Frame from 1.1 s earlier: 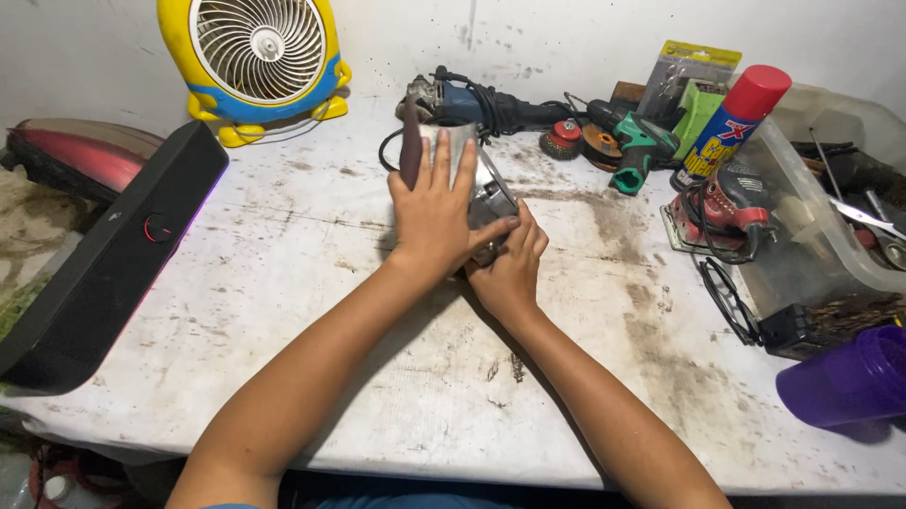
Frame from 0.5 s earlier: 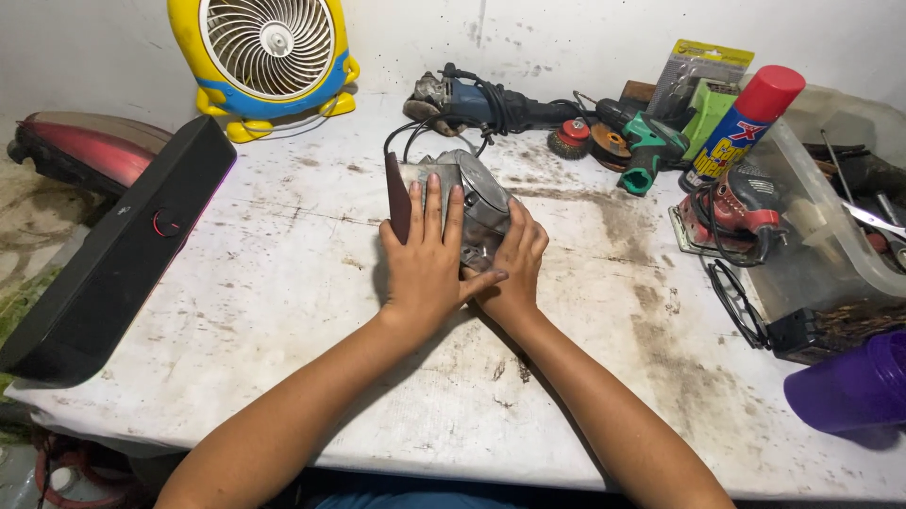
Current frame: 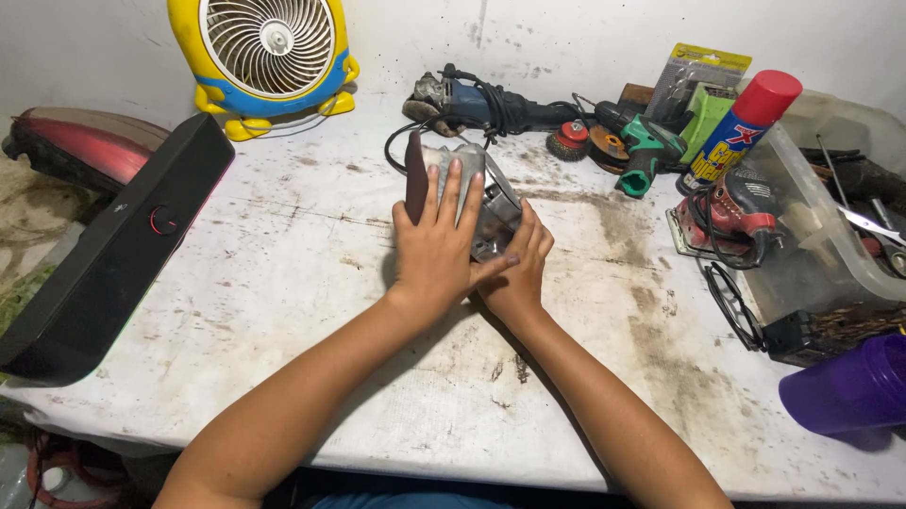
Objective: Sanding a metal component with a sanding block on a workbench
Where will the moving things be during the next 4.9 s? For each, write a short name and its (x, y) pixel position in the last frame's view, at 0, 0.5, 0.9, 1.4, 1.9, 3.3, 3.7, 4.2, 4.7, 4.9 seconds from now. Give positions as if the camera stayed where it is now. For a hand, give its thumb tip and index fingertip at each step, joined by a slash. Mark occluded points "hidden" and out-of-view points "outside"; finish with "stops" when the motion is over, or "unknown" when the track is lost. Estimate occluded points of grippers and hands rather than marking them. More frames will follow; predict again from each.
maroon and grey sandpaper sheet: (437, 174) (432, 179) (429, 158) (436, 164) (426, 176) (441, 166) (441, 163) (454, 164) (442, 174) (447, 165)
left hand: (518, 263)/(478, 175) (507, 264)/(474, 177) (511, 237)/(467, 154) (515, 254)/(474, 165) (504, 269)/(465, 174) (524, 260)/(482, 165) (519, 255)/(482, 159) (528, 257)/(494, 165) (518, 267)/(487, 173) (521, 257)/(493, 166)

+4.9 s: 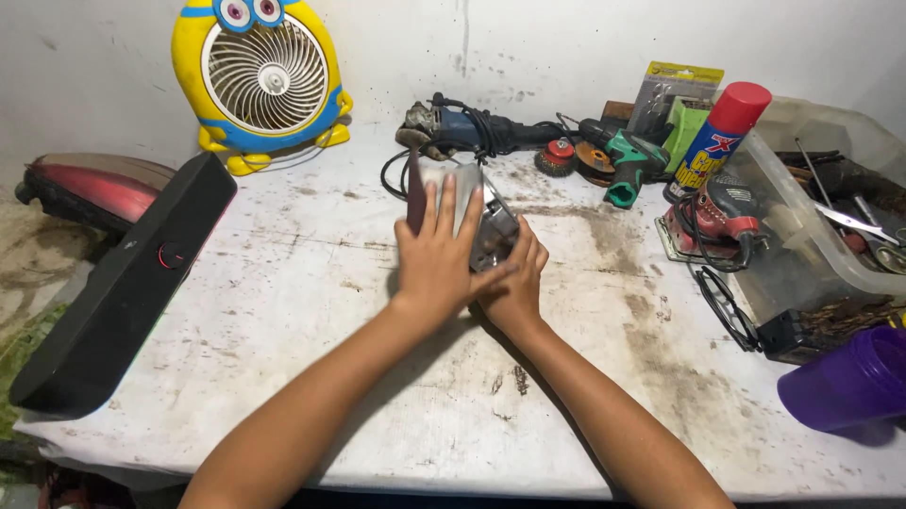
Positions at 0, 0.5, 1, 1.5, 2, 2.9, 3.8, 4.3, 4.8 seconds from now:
maroon and grey sandpaper sheet: (436, 189) (441, 186) (418, 194) (455, 176) (440, 176) (435, 215) (359, 179) (407, 207) (418, 215)
left hand: (512, 272)/(479, 188) (514, 272)/(483, 188) (484, 291)/(465, 199) (488, 286)/(500, 201) (513, 250)/(481, 172) (505, 293)/(472, 209) (386, 198)/(383, 171) (439, 239)/(446, 199) (495, 290)/(451, 202)
right hand: (473, 275)/(521, 219) (471, 272)/(520, 219) (474, 289)/(509, 219) (483, 285)/(520, 217) (485, 280)/(524, 218) (479, 282)/(517, 217) (480, 267)/(531, 221) (480, 271)/(527, 222) (492, 286)/(504, 220)

